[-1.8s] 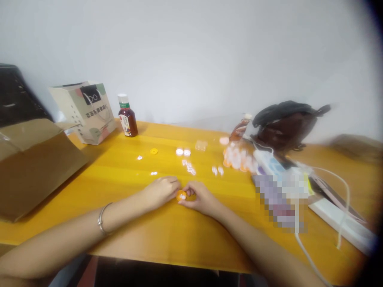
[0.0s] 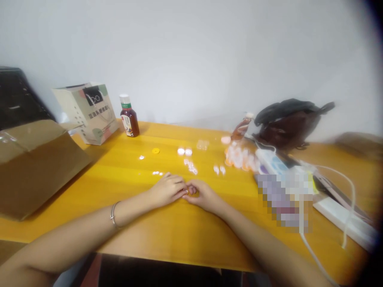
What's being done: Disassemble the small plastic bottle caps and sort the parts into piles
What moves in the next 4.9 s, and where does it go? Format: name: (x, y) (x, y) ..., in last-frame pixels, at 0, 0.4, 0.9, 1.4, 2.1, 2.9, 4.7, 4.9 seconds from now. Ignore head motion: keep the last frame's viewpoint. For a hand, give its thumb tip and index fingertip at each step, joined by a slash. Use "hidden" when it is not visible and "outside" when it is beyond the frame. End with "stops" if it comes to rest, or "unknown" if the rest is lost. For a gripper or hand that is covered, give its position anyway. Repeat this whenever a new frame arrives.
left hand: (187, 192)/(186, 191) (187, 192)/(185, 191) (154, 178)/(156, 178) (159, 174)/(160, 173) (182, 190)/(181, 189) (181, 192)/(182, 192) (133, 175)/(137, 174) (137, 177)/(144, 176)

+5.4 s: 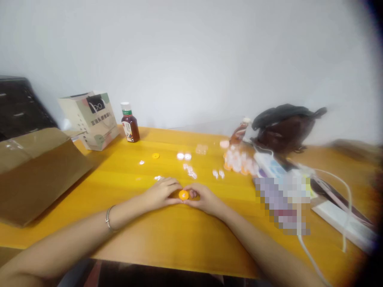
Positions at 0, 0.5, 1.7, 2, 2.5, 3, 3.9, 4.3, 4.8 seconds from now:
orange plastic disc: (184, 195) (185, 194) (153, 156) stops
clear bottle cap with orange insert: hidden hidden hidden hidden hidden hidden hidden (208, 170) (188, 192)
transparent cap lid: hidden hidden hidden hidden hidden hidden hidden (210, 168) (189, 189)
left hand: (183, 202)/(183, 192) (184, 201)/(186, 191) (154, 158)/(152, 155) (155, 156)/(153, 152) (183, 202)/(193, 195) (185, 200)/(190, 196) (181, 193)/(184, 193) (154, 158)/(156, 157) (139, 156)/(138, 157)
right hand: (185, 202)/(184, 193) (187, 202)/(185, 187) (187, 202)/(186, 194) (187, 202)/(186, 194) (214, 171)/(211, 168) (228, 161)/(234, 155) (224, 163)/(225, 160) (209, 172)/(211, 162) (190, 196)/(186, 183)

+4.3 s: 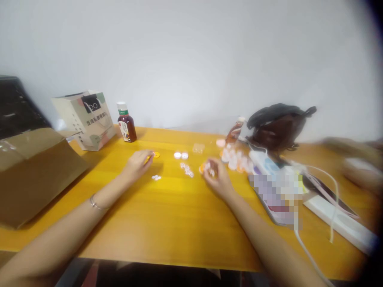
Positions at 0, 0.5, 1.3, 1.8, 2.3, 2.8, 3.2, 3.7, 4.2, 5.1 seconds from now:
clear bottle cap with orange insert: (205, 168) (185, 190) (186, 189) (186, 188) (182, 189) stops
transparent cap lid: (207, 166) (187, 187) (188, 186) (187, 185) (183, 187) stops
left hand: (152, 158)/(154, 156) (136, 156)/(135, 157) (143, 163)/(143, 161) (177, 196)/(179, 183) (184, 198)/(178, 191) (183, 200)/(179, 192) (181, 200)/(180, 192) stops
right hand: (205, 170)/(207, 160) (187, 194)/(184, 181) (186, 192)/(185, 180) (181, 194)/(186, 187) (178, 194)/(190, 190) (178, 191)/(186, 192) (185, 194)/(186, 184) (178, 193)/(187, 186) (181, 196)/(189, 182) (179, 195)/(184, 187)

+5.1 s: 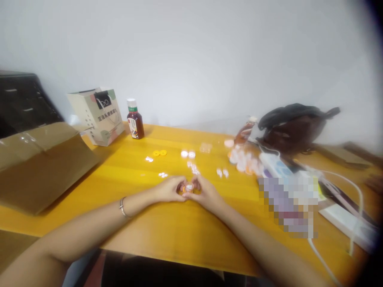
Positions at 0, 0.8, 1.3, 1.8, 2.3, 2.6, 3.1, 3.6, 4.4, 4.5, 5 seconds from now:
transparent cap lid: (190, 187) (189, 188) (190, 185) (196, 180) (218, 152) (215, 149) stops
left hand: (187, 198)/(185, 190) (186, 198)/(185, 191) (185, 199)/(187, 191) (187, 199)/(186, 191) (187, 199)/(187, 191) (187, 200)/(187, 191) (187, 200)/(187, 191) (185, 202)/(187, 192) (190, 196)/(192, 195) (188, 187)/(189, 188) (190, 188)/(186, 184)
right hand: (186, 194)/(191, 186) (189, 194)/(185, 189) (188, 192)/(187, 181) (194, 180)/(196, 172) (217, 151)/(218, 149) (215, 149)/(216, 146) (217, 152)/(218, 146) (187, 202)/(190, 189) (187, 200)/(189, 194) (186, 200)/(189, 194) (190, 198)/(188, 184)

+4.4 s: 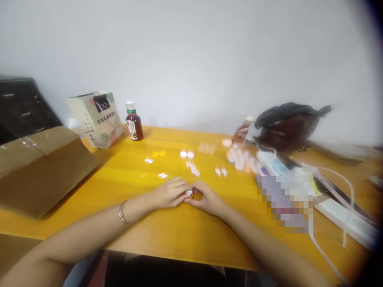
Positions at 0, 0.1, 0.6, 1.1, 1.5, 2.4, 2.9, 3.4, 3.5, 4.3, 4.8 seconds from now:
white plastic inner plug: (189, 192) (186, 184) (187, 184) (188, 187) (190, 185) (189, 187) (188, 185) (188, 184) (188, 184) (186, 180) (186, 181)
small translucent plastic ring: hidden hidden hidden hidden hidden hidden (192, 184) (192, 184) (192, 184) (202, 171) (201, 171)
left hand: (189, 195)/(191, 194) (187, 187)/(189, 187) (189, 187)/(185, 184) (192, 192)/(187, 186) (190, 190)/(191, 183) (187, 188)/(189, 188) (187, 188)/(189, 184) (188, 188)/(190, 182) (188, 188)/(191, 182) (186, 185)/(187, 178) (186, 186)/(188, 178)
right hand: (186, 199)/(189, 194) (186, 200)/(189, 193) (189, 197)/(187, 184) (190, 187)/(187, 188) (191, 184)/(188, 187) (191, 187)/(186, 184) (192, 182)/(190, 183) (191, 183)/(192, 181) (191, 183)/(192, 182) (203, 169)/(207, 172) (205, 168)/(207, 174)

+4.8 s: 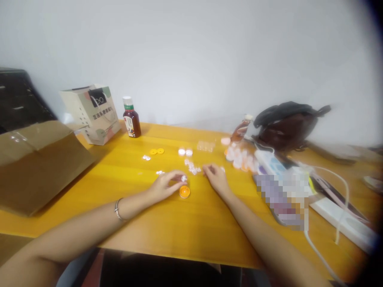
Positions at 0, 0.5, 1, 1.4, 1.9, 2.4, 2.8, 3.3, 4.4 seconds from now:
left hand: (184, 184)/(186, 176) (185, 181)/(191, 174) (186, 181)/(187, 175) (185, 179)/(183, 185) (185, 179)/(183, 185) (185, 178)/(183, 183) (185, 177)/(183, 182) (185, 176)/(182, 182) (181, 174)/(180, 180)
right hand: (203, 166)/(205, 172) (192, 179)/(190, 178) (188, 187)/(186, 182) (186, 188)/(189, 180) (189, 180)/(192, 190) (188, 177)/(189, 186) (188, 175)/(189, 184) (191, 175)/(191, 186) (202, 167)/(203, 173)

